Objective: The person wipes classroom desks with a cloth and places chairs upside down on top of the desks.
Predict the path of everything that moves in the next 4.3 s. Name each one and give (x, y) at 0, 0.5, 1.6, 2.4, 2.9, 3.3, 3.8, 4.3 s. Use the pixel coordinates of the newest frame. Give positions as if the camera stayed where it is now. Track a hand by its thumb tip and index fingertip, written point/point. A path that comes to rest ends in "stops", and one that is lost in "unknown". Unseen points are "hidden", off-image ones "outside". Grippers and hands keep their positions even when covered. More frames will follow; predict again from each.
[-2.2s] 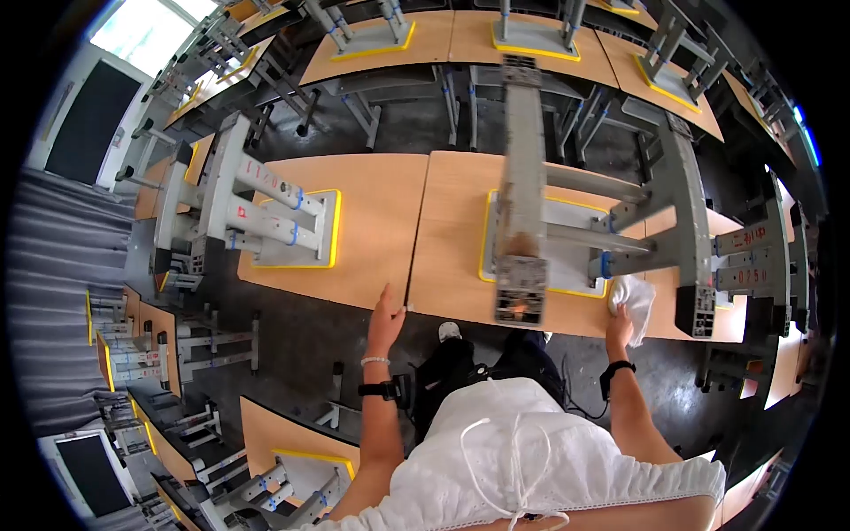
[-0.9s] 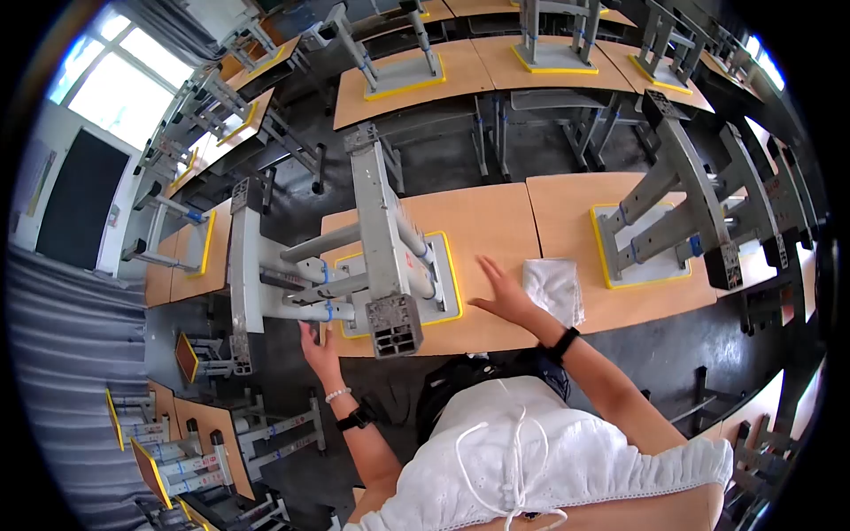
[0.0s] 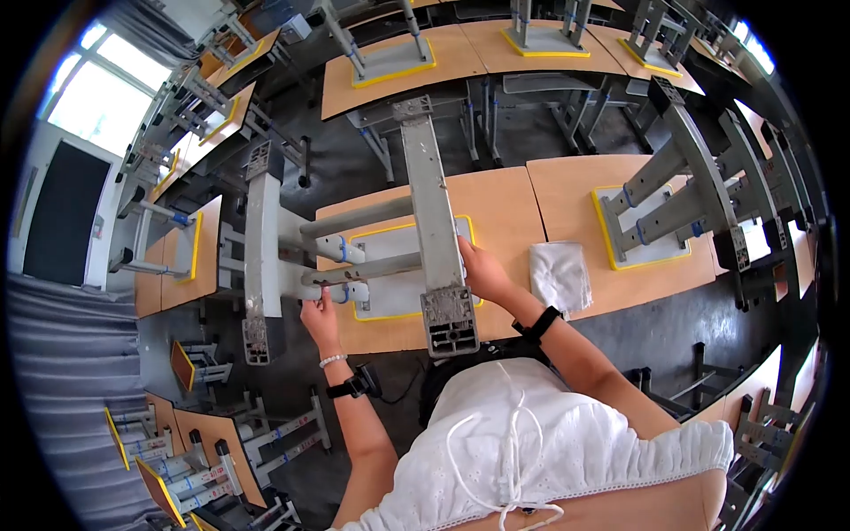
white cleaning cloth: (559, 276) (559, 276) (559, 276) (559, 276) (562, 274) (562, 278) (556, 272) (573, 307)
gray stool with yellow-edged seat: (372, 259) (382, 259) (384, 245) stops
left hand: (326, 288)/(321, 287) (327, 282)/(322, 282) (340, 330)/(329, 340) (348, 345)/(334, 345) (345, 335)/(348, 339) (385, 339)/(378, 341) (426, 358)/(419, 348) (509, 333)/(504, 322)
right hand: (448, 282)/(454, 244) (453, 265)/(455, 237) (545, 320)/(547, 335) (551, 310)/(547, 319) (569, 301)/(575, 309) (538, 306)/(558, 279) (542, 308)/(554, 276) (567, 325)/(566, 316)

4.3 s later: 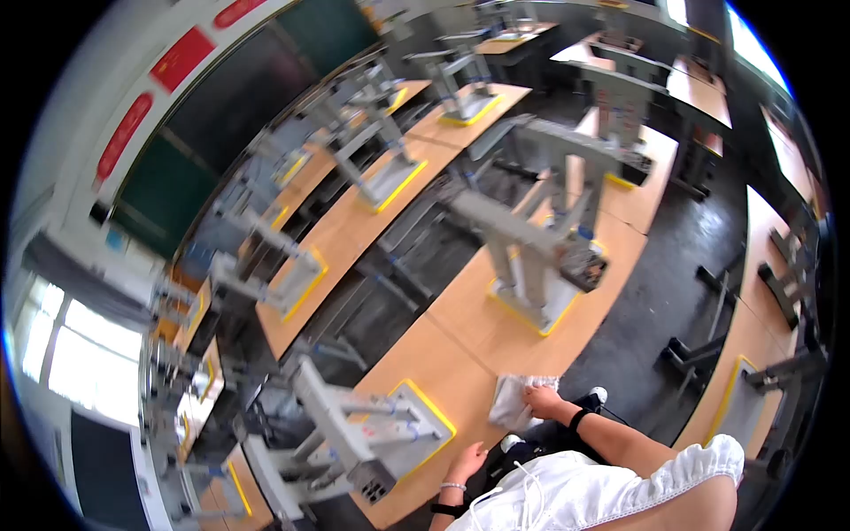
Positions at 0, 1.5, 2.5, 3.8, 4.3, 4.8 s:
white cleaning cloth: (519, 400) (694, 186) (662, 148) (667, 149) (681, 148) (689, 128)
left hand: (486, 450)/(481, 443) (642, 243)/(637, 251) (629, 244)/(630, 245) (633, 245)/(633, 248) (661, 250)/(655, 261) (674, 171)/(670, 178)
right hand: (532, 410)/(527, 404) (701, 185)/(697, 187) (665, 144)/(662, 150) (668, 146)/(666, 150) (681, 144)/(681, 145) (691, 125)/(690, 125)

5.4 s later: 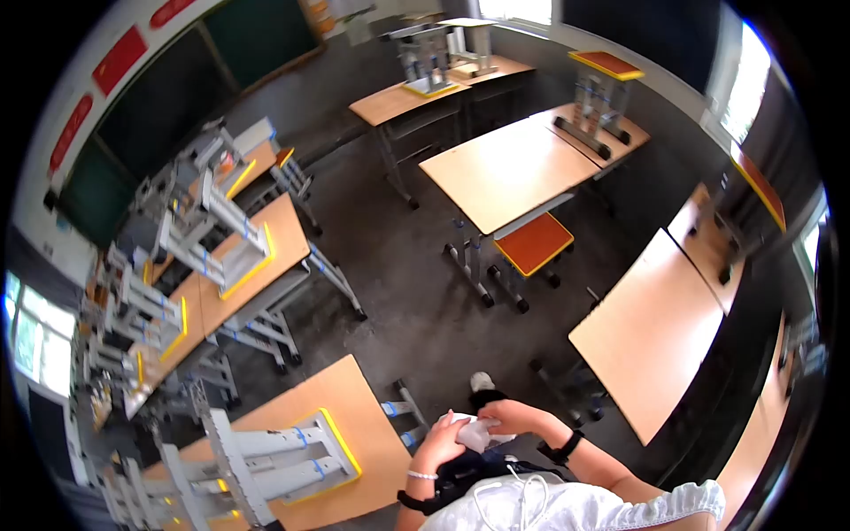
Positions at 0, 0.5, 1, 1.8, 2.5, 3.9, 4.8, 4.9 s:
white cleaning cloth: (475, 431) (435, 316) (373, 207) (303, 163) (257, 148) stops
left hand: (460, 445)/(467, 420) (404, 327)/(402, 313) (339, 191)/(336, 194) (274, 154)/(277, 156) (249, 160)/(247, 165) (205, 177)/(204, 178) stops
right hand: (489, 432)/(480, 420) (440, 284)/(428, 285) (372, 176)/(365, 183) (287, 139)/(289, 144) (267, 151)/(263, 149) (231, 149)/(234, 147) (233, 146)/(235, 148) (246, 147)/(249, 148)

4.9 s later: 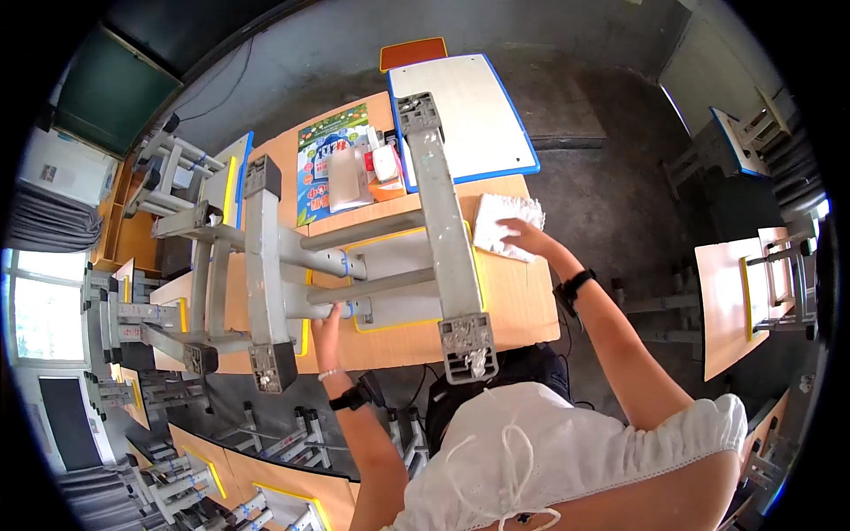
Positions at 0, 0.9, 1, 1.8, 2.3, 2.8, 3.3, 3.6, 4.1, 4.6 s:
white cleaning cloth: (507, 224) (508, 190) (513, 222) (493, 213) (511, 291) (475, 339) (390, 354) (435, 341) (359, 353) (322, 296)
left hand: (337, 304)/(329, 295) (531, 284)/(516, 257) (535, 281)/(523, 249) (518, 256)/(506, 235) (518, 332)/(515, 313) (467, 364)/(472, 354) (397, 392)/(395, 367) (431, 375)/(438, 350) (355, 371)/(361, 354) (343, 310)/(334, 287)
right hand: (499, 241)/(495, 225) (512, 211)/(504, 186) (522, 246)/(507, 222) (509, 236)/(490, 224) (534, 316)/(510, 304) (497, 370)/(473, 347) (425, 376)/(394, 363) (470, 362)/(440, 345) (394, 373)/(369, 362) (349, 365)/(344, 351)

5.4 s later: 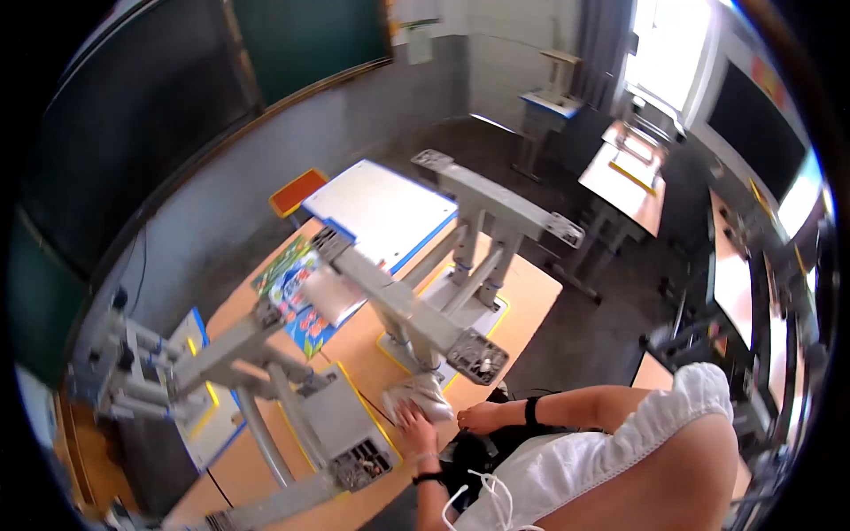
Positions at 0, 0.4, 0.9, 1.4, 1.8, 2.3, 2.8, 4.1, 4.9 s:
white cleaning cloth: (417, 398) (455, 414) (441, 419) (421, 436) (348, 512) stops
gray stool with yellow-edged seat: (305, 425) (305, 425) (305, 425) (305, 425) (299, 439) (283, 455) (254, 465) (271, 488) (264, 481)
left hand: (423, 415)/(410, 401) (449, 445)/(442, 422) (436, 446)/(417, 428) (423, 474)/(411, 468) (316, 511)/(294, 497) (330, 514)/(315, 503) (326, 479)/(308, 461) (248, 522)/(239, 517) (251, 524)/(246, 522)
right hand: (469, 432)/(464, 429) (469, 438)/(464, 434) (459, 428)/(456, 425) (411, 460)/(408, 450) (357, 492)/(354, 457) (344, 493)/(348, 470) (280, 431)/(259, 398) (280, 452)/(270, 434) (319, 445)/(306, 418)

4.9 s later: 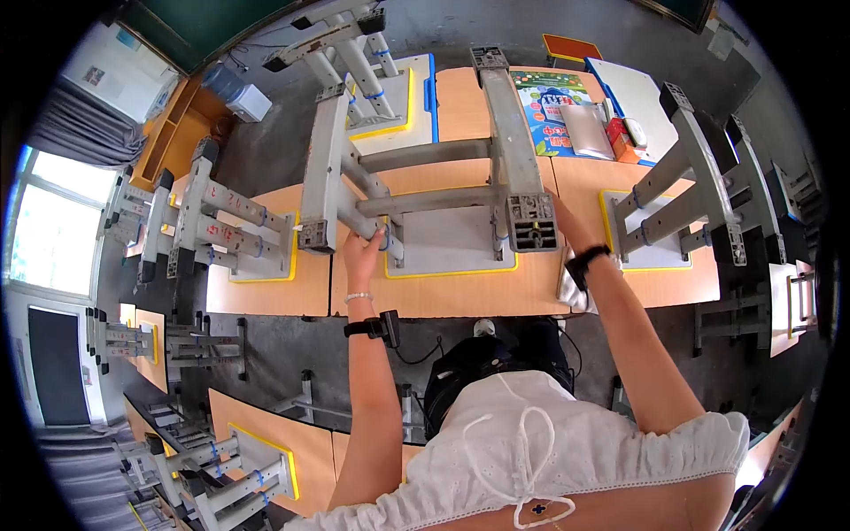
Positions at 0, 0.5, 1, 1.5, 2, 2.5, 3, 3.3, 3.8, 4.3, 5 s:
white cleaning cloth: (574, 287) (590, 278) (582, 276) (573, 252) (533, 164) (550, 243) (483, 289) (434, 292) (487, 296) (509, 297) (351, 277)
left hand: (382, 231)/(373, 228) (375, 226)/(368, 223) (373, 234)/(365, 227) (371, 231)/(365, 227) (446, 320)/(446, 316) (531, 286)/(536, 258) (488, 328)/(492, 307) (420, 323)/(418, 296) (483, 334)/(485, 301) (501, 330)/(504, 297) (366, 305)/(347, 279)
right hand: (526, 214)/(531, 185) (571, 296)/(585, 269) (563, 298)/(573, 269) (558, 278)/(563, 248) (521, 193)/(517, 165) (536, 279)/(532, 249) (516, 330)/(499, 314) (447, 321)/(422, 305) (509, 337)/(488, 311) (521, 344)/(505, 316) (367, 322)/(359, 305)

